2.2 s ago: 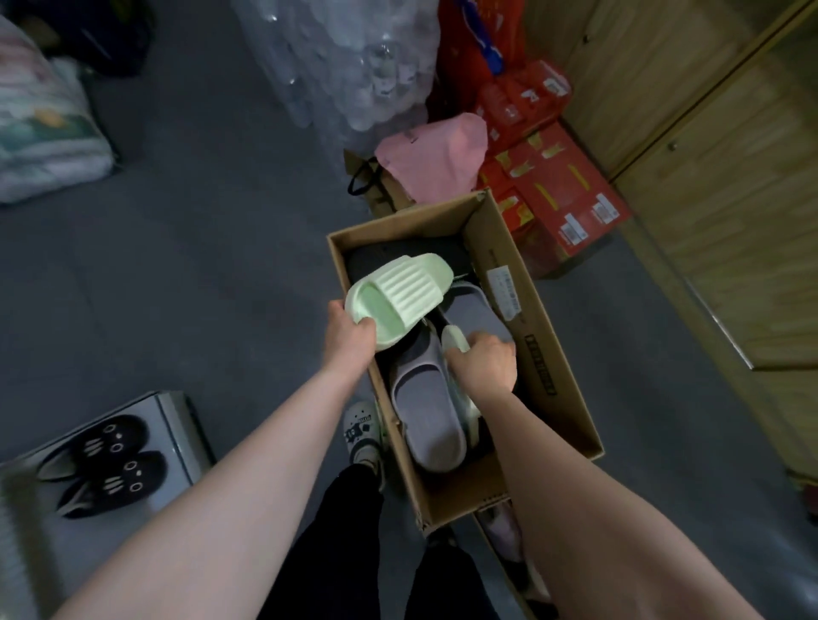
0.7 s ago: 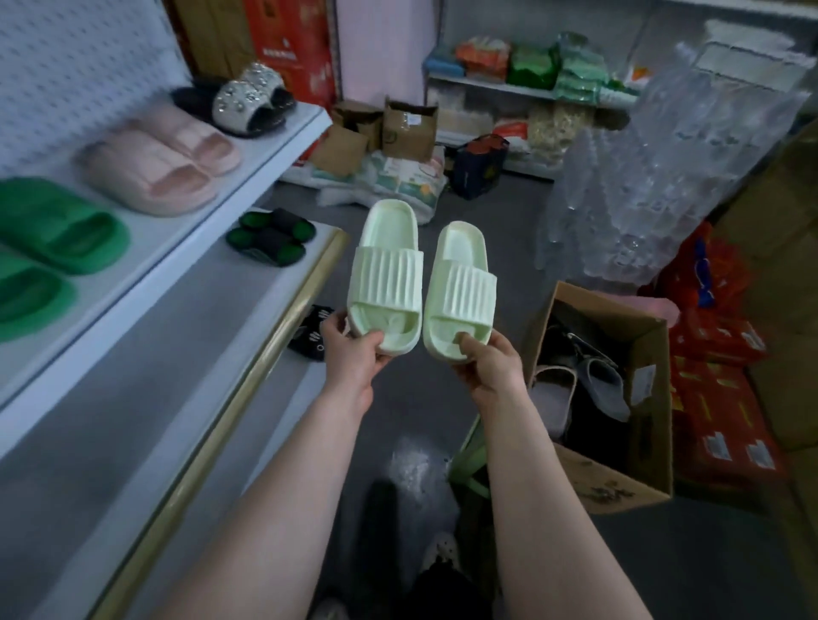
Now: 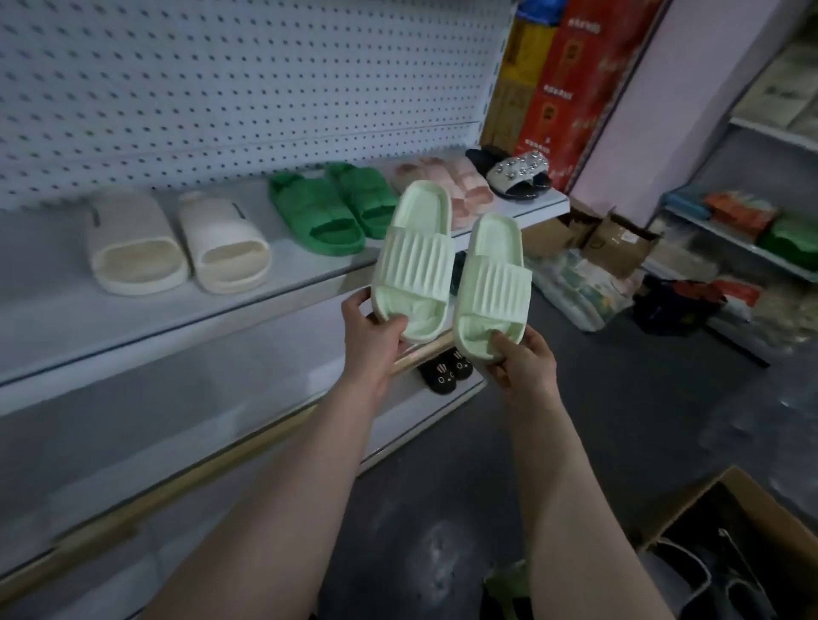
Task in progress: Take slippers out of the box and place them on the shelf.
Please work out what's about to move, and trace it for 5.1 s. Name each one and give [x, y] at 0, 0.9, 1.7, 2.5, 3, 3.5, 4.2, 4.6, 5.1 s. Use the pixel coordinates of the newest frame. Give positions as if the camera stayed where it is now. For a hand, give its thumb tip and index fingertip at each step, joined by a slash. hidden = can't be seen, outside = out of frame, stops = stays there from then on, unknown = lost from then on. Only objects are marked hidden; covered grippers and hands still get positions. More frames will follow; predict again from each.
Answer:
light green ribbed slipper: [414, 262] [54, 260] outside outside outside hidden hidden hidden hidden
light green ribbed slipper: [493, 289] [145, 258] outside outside outside hidden hidden hidden hidden
left hand: [404, 322]/[377, 291] outside outside outside [272, 281]/[261, 247] [581, 383]/[575, 347] [744, 451]/[753, 432] [769, 492]/[781, 478] [760, 511]/[773, 505]
right hand: [491, 337]/[502, 328] [168, 320]/[193, 294] [26, 302]/[70, 275] [93, 268]/[73, 225] [350, 297]/[352, 261] [622, 429]/[632, 394] [781, 523]/[804, 506] outside outside

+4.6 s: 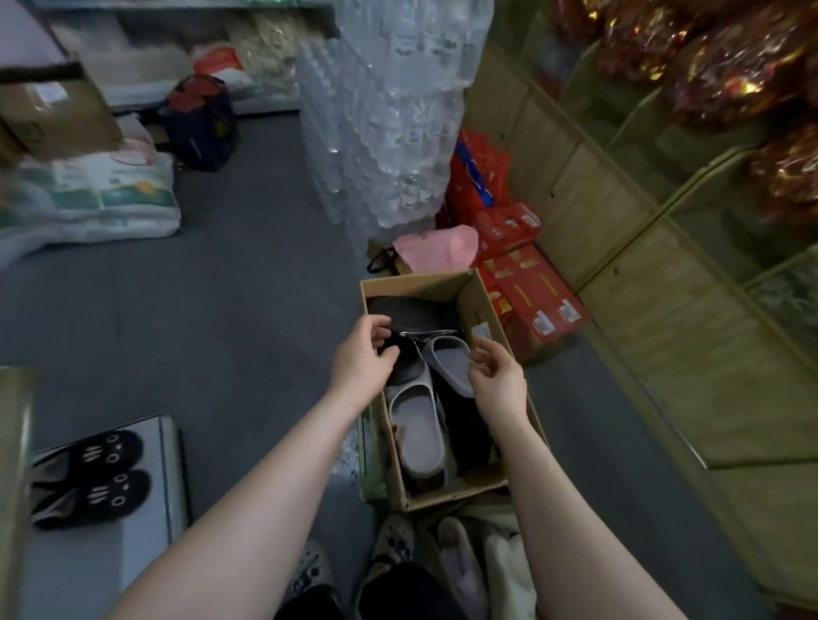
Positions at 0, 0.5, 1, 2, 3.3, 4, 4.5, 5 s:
black slipper with beige patterned strap: [413, 314] [413, 314] [413, 314] [421, 306] [478, 346] [483, 346] [491, 378] [490, 379]
black slipper with beige patterned strap: [403, 357] [403, 357] [403, 357] [419, 350] [431, 403] [432, 409] [426, 390] [435, 386]
left hand: [396, 346]/[389, 320] [402, 327]/[402, 307] [397, 338]/[406, 307] [414, 295]/[409, 286] [399, 337]/[396, 310] [436, 366]/[441, 375] [421, 390]/[416, 386] [429, 403]/[413, 394]
right hand: [479, 369]/[475, 342] [473, 350]/[469, 331] [447, 353]/[452, 338] [437, 354]/[443, 360] [528, 313]/[532, 318] [493, 344]/[488, 351] [503, 378]/[507, 381] [503, 380]/[515, 382]

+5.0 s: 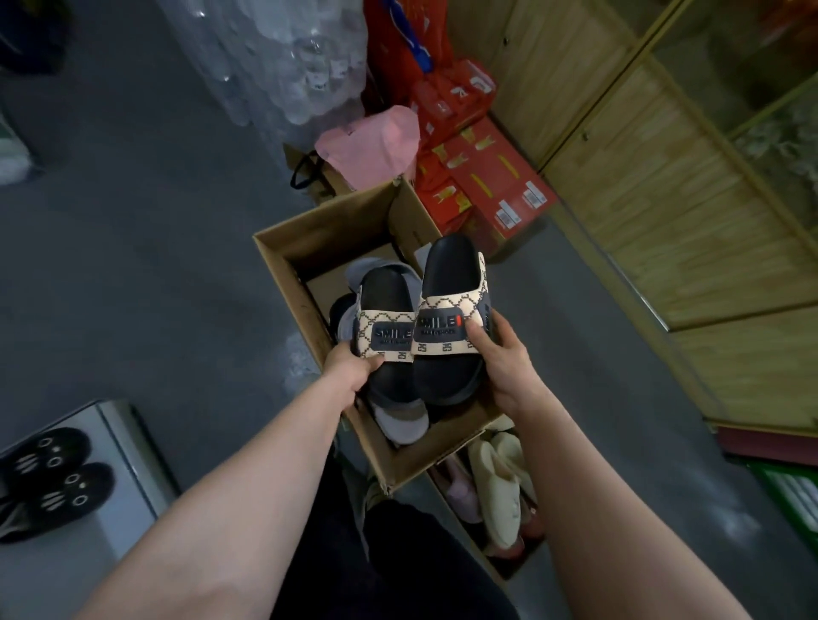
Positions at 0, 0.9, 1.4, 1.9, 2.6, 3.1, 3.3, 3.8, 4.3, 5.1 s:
black slipper with beige patterned strap: [450, 320] [38, 481] outside outside outside outside stops
black slipper with beige patterned strap: [387, 335] [29, 546] outside outside outside outside outside stops
left hand: [384, 356]/[365, 346] outside outside outside outside outside outside outside [232, 419]/[208, 398] [369, 306]/[365, 287]
right hand: [465, 322]/[480, 314] [63, 472]/[91, 426] outside outside outside outside outside outside [290, 375]/[270, 345] [444, 332]/[445, 309]

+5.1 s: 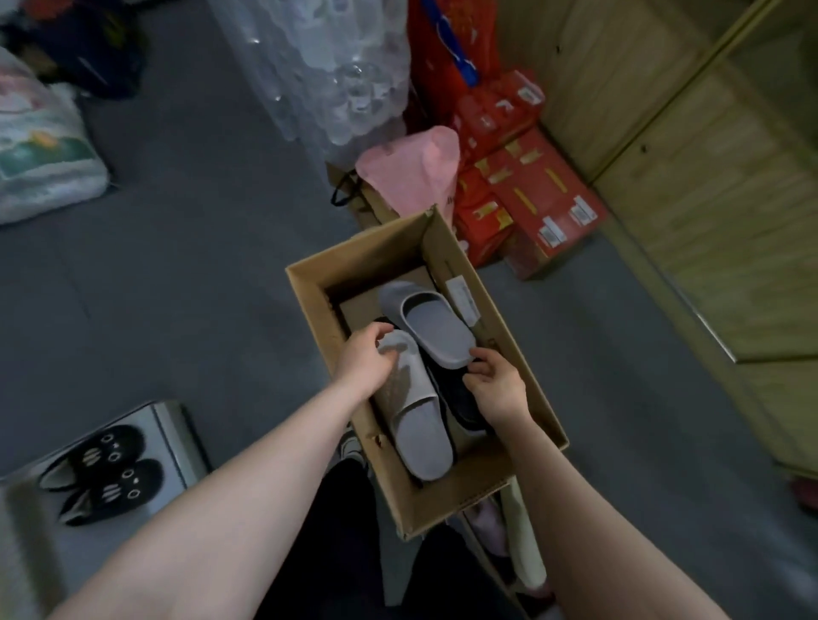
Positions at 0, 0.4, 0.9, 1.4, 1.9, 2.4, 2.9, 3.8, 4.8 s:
gray slipper: [428, 322] [428, 322] [423, 322] [407, 332] [381, 349] [357, 323] [347, 311] [277, 476] outside
gray slipper: [413, 405] [413, 405] [413, 405] [413, 405] [413, 405] [413, 405] [415, 419] [378, 376] outside
left hand: [394, 345]/[391, 323] [389, 297]/[387, 284] [393, 290]/[391, 286] [366, 292]/[362, 288] [355, 308]/[356, 330] [355, 303]/[344, 296] [335, 290]/[325, 284] [201, 518]/[237, 490] outside
right hand: [470, 376]/[472, 350] [462, 353]/[482, 351] [463, 358]/[468, 352] [485, 338]/[476, 330] [456, 307]/[449, 305] [425, 307]/[420, 305] [386, 353]/[392, 326] [399, 385]/[408, 362] outside

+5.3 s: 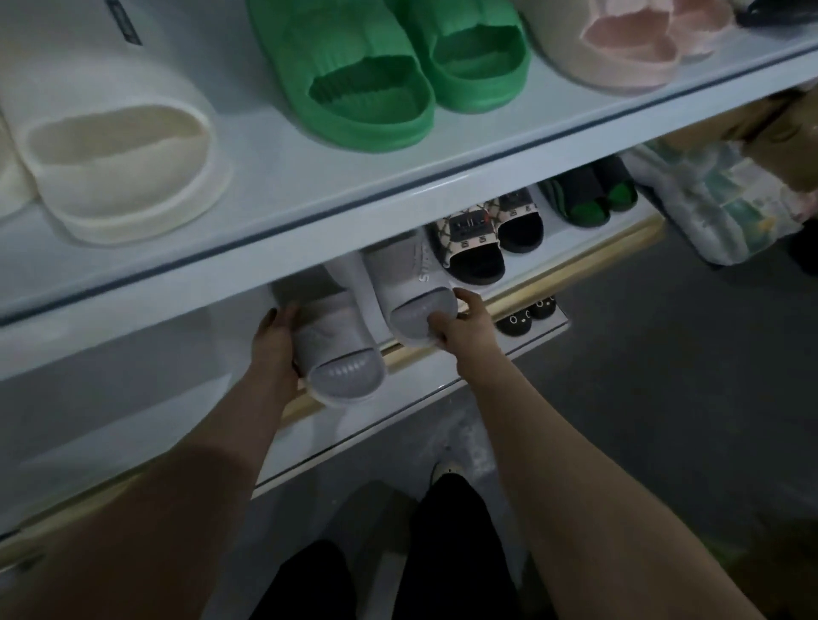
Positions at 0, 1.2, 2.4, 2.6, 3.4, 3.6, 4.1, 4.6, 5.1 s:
gray slipper: [330, 339] [325, 322] stops
gray slipper: [409, 288] [376, 274] stops
left hand: [299, 299]/[298, 303] [342, 304]/[337, 294] outside outside outside outside outside outside outside
right hand: [432, 319]/[449, 297] [450, 325]/[458, 289] outside outside outside outside outside outside outside

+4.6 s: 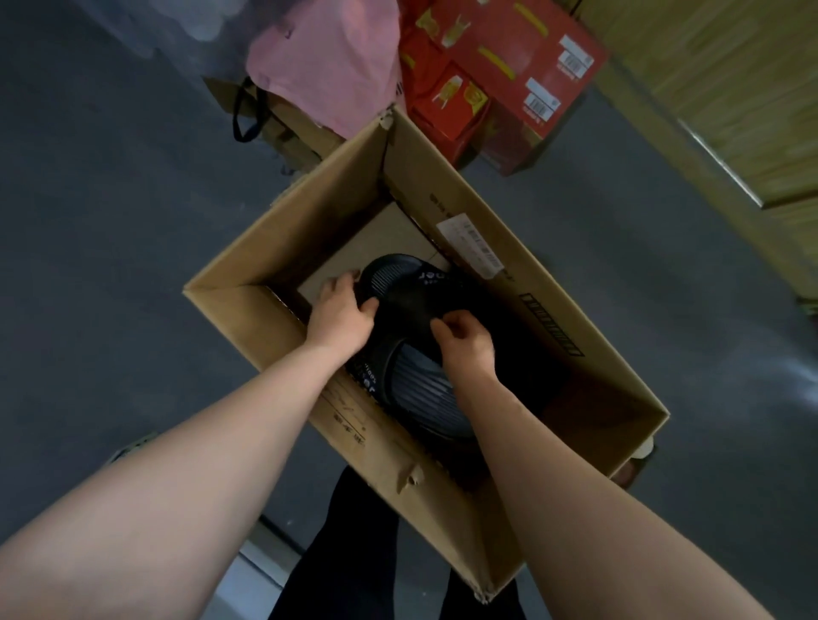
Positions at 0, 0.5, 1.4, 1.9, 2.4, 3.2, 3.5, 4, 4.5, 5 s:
black slipper with white Super lettering: [415, 297] [386, 282] [369, 272] [368, 270] [388, 352] outside outside outside outside outside
black slipper with white Super lettering: [412, 384] [412, 384] [382, 351] [396, 352] [434, 411] outside outside outside outside outside
left hand: [374, 295]/[355, 269] [336, 279]/[321, 262] [315, 281]/[310, 271] [317, 278]/[314, 267] [347, 409]/[333, 379] outside outside outside outside outside
right hand: [435, 321]/[436, 319] [453, 307]/[465, 297] [390, 358]/[378, 344] [424, 345]/[425, 328] [456, 384]/[449, 364] outside outside outside outside outside

